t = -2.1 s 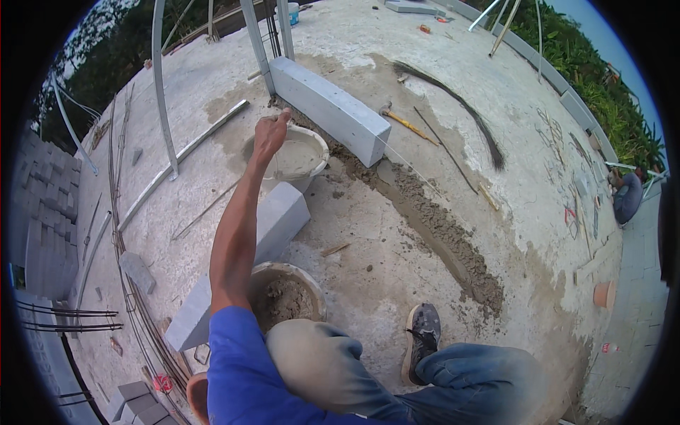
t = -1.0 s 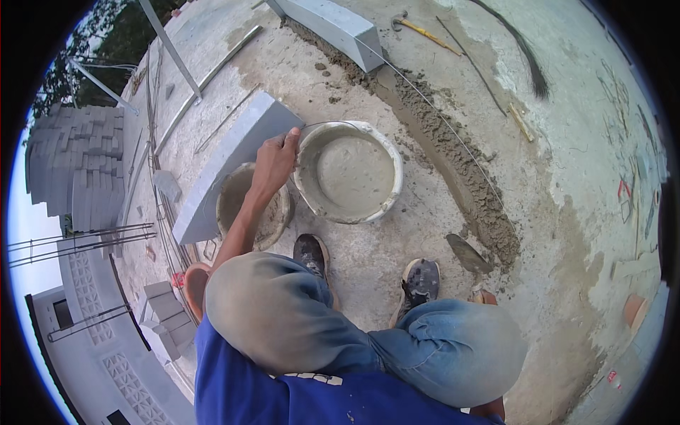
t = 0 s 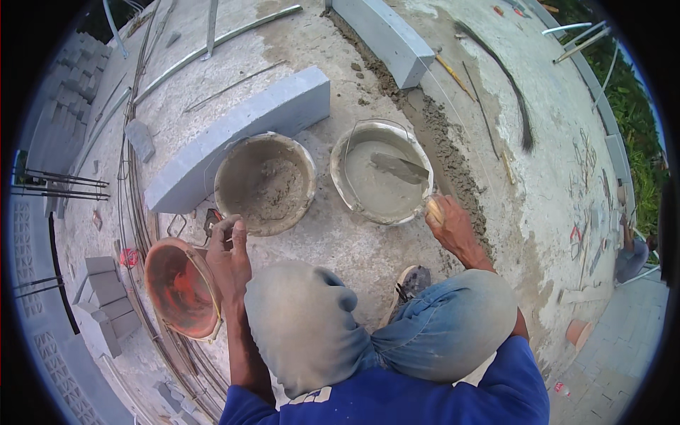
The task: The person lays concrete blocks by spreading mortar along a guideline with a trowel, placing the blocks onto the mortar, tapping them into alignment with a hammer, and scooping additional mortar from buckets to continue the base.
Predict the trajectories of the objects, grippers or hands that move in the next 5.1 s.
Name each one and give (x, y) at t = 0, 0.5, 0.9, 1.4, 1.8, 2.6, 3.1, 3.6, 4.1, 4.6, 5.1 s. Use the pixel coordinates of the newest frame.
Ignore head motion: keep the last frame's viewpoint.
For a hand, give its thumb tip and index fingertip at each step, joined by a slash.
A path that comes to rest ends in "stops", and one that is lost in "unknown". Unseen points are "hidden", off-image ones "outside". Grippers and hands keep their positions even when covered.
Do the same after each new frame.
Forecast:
gray bucket of coarse mortar: (266, 184) (266, 184) (266, 184) (266, 184) (266, 184) (250, 221) (231, 298) (221, 303) stops
orange plastic bucket: (183, 288) (183, 288) (183, 288) (183, 288) (183, 288) (183, 288) (183, 288) (181, 316) (188, 378) (204, 367) (196, 368)
wooden-handled trowel: (407, 173) (488, 101) (417, 76) (446, 59) (442, 39) (228, 116) (188, 151) (169, 159) (371, 147) (409, 180) (376, 75)
left hand: (238, 224)/(236, 219) (208, 228)/(215, 222) (165, 316)/(177, 298) (189, 250)/(201, 248) (213, 207)/(205, 216) (231, 251)/(231, 255) (230, 318)/(228, 318) (197, 351)/(212, 339) (216, 407)/(214, 402) (226, 395)/(235, 391) (237, 405)/(229, 404)
right hand: (434, 211)/(439, 197) (508, 143)/(511, 131) (442, 73)/(442, 74) (474, 64)/(474, 64) (469, 71)/(472, 70) (269, 123)/(264, 110) (223, 151)/(224, 141) (203, 160)/(203, 149) (414, 150)/(417, 142) (436, 195)/(443, 194) (423, 91)/(423, 94)

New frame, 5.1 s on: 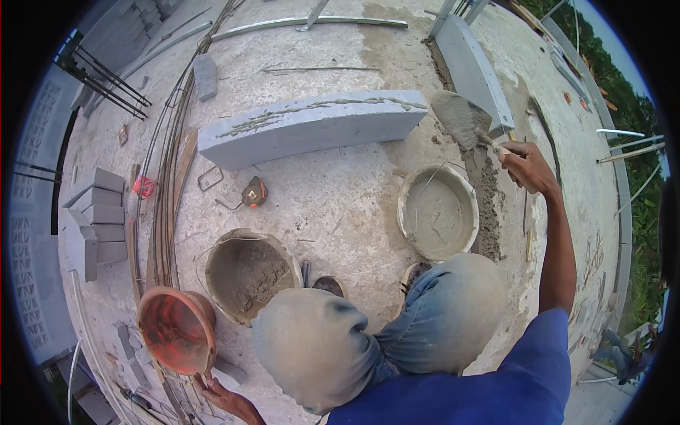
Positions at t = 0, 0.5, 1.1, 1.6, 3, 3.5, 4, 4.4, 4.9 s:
wooden-handled trowel: (467, 123) (288, 104) (237, 142) (310, 113) hidden hidden hidden hidden hidden
light gray concrete block: (312, 125) (312, 125) (312, 125) (312, 125) (330, 128) (542, 23) (623, 250) (543, 249) (499, 219)
left hand: (209, 383)/(197, 378) (275, 408)/(242, 366) (271, 404)/(247, 363) (272, 398)/(257, 353) (329, 133)/(324, 100) unknown
right hand: (504, 158)/(501, 159) (331, 118)/(329, 105) (276, 155)/(273, 147) (318, 149)/(322, 158) (509, 271)/(502, 264) (613, 152)/(587, 71) unknown

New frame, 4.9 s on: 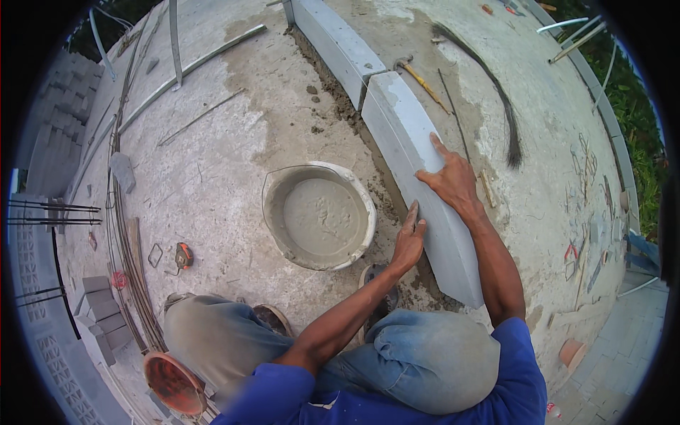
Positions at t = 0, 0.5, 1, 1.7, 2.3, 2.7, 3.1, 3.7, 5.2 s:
light gray concrete block: (423, 181) (421, 178) (420, 178) (421, 189) (420, 179) (412, 171) (421, 175) (419, 180) (417, 188)
yellow-handled claw hammer: (421, 83) (421, 83) (421, 83) (421, 83) (425, 79) (416, 76) (424, 70) (418, 74) (514, 138)
left hand: (424, 222)/(415, 201) (422, 212)/(413, 198) (409, 155)/(392, 159) (399, 109)/(380, 110) (399, 113)/(371, 113) (400, 118)/(369, 123) (402, 118)/(372, 122) (396, 115)/(365, 118) (394, 108)/(376, 112)
right hand: (424, 176)/(437, 137) (419, 172)/(433, 135) (415, 174)/(430, 138) (464, 171)/(473, 169) (441, 116)/(450, 111) (426, 103)/(433, 98) (430, 91)/(440, 102) (435, 122)/(445, 131) (491, 185)/(492, 197)

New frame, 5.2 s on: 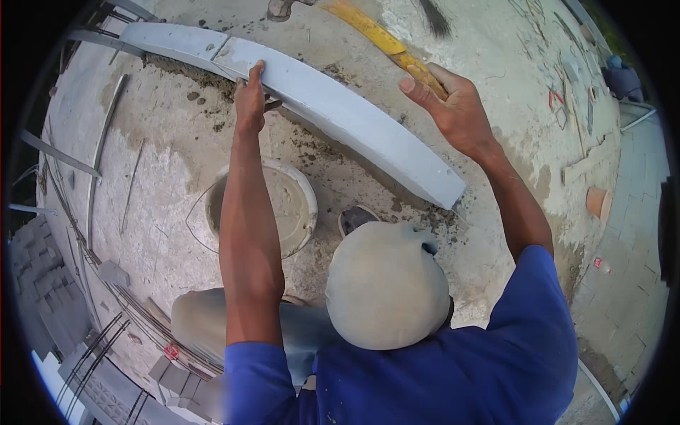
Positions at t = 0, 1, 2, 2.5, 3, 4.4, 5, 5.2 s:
gray bucket of coarse mortar: (194, 312) (194, 312) hidden hidden hidden (230, 350) (234, 328) (233, 324)
wooden-handled trowel: hidden hidden hidden hidden hidden (240, 342) (240, 357) (274, 316)
light gray concrete block: (345, 115) (367, 126) (327, 106) (365, 92) stops
yellow-handled claw hammer: (364, 29) (452, 266) hidden hidden hidden hidden hidden hidden
left hand: (263, 62)/(257, 73) (407, 182)/(435, 154) (411, 199)/(413, 192) (388, 206)/(397, 189) (128, 292)/(117, 291) (203, 339)/(219, 340) (191, 330)/(204, 327) (189, 327)/(199, 324)
right hand: (401, 86)/(417, 94) (445, 270)/(436, 286) (370, 145)/(385, 103) (403, 85)/(400, 76) (415, 45)/(419, 48) (267, 308)/(259, 299) (288, 314)/(288, 303) (339, 296)/(338, 285)

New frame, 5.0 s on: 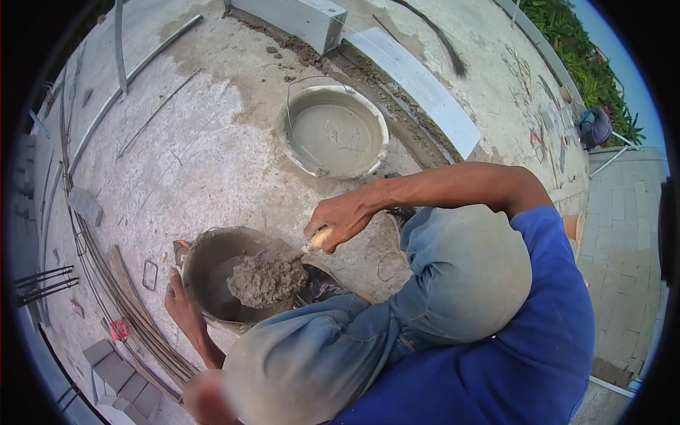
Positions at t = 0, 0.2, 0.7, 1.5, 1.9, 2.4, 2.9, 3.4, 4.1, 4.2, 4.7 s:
gray bucket of coarse mortar: (240, 278) (232, 282) (223, 289) (220, 287) (228, 282) (211, 292) (214, 291) (254, 260) (236, 284) (237, 286) (230, 287)
wooden-handled trowel: (276, 273) (338, 222) (450, 171) (424, 157) (370, 121) (434, 175) (440, 197) (303, 217) (270, 271) (278, 222) (389, 88)
left hand: (170, 275)/(188, 281) (166, 275)/(179, 281) (166, 292)/(160, 284) (168, 281)/(165, 283) (171, 266)/(168, 270) (166, 274)/(167, 273) (168, 264)/(170, 265) (189, 243)/(195, 262) (176, 261)/(190, 275) (174, 270)/(188, 281) (164, 284)/(178, 291)
right hand: (332, 251)/(328, 244) (399, 224)/(393, 220) (459, 191)/(462, 190) (431, 174)/(426, 182) (375, 131)/(368, 143) (442, 198)/(446, 196) (452, 226)/(453, 223) (352, 224)/(343, 210) (329, 243)/(329, 244) (356, 209)/(343, 206) (397, 114)/(404, 108)

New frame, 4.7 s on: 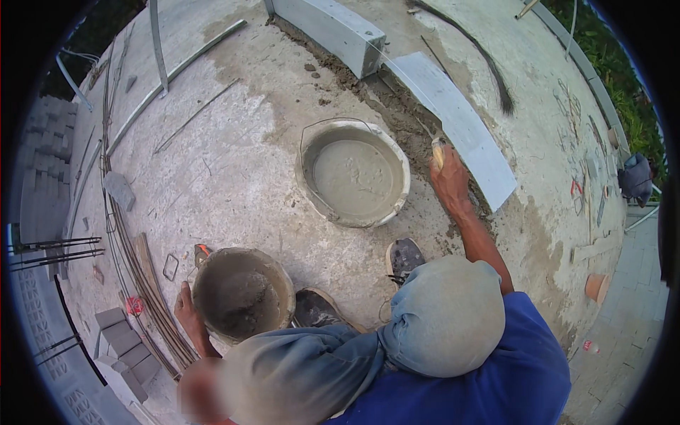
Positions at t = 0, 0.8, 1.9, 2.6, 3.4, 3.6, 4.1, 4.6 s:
gray bucket of coarse mortar: (243, 294) (237, 308) hidden hidden (251, 254) (251, 254) (251, 254) hidden
wooden-handled trowel: (427, 127) (357, 179) hidden hidden hidden hidden hidden hidden
light gray concrete block: (459, 124) (459, 124) (442, 129) (443, 130) (451, 125) (445, 123) (438, 126) (437, 137)
left hand: (182, 285)/(194, 291) (175, 305)/(188, 312) (481, 172)/(469, 158) (485, 191)/(458, 169) (486, 134)/(475, 137) (434, 144)/(434, 145) (429, 129)/(412, 131) (405, 76)/(383, 76)
right hand: (432, 158)/(441, 151) (412, 226)/(408, 207) (468, 112)/(470, 124) (457, 100)/(451, 118) (467, 123)/(467, 122) (456, 128)/(467, 118) (442, 136)/(458, 120) (472, 135)/(477, 121)

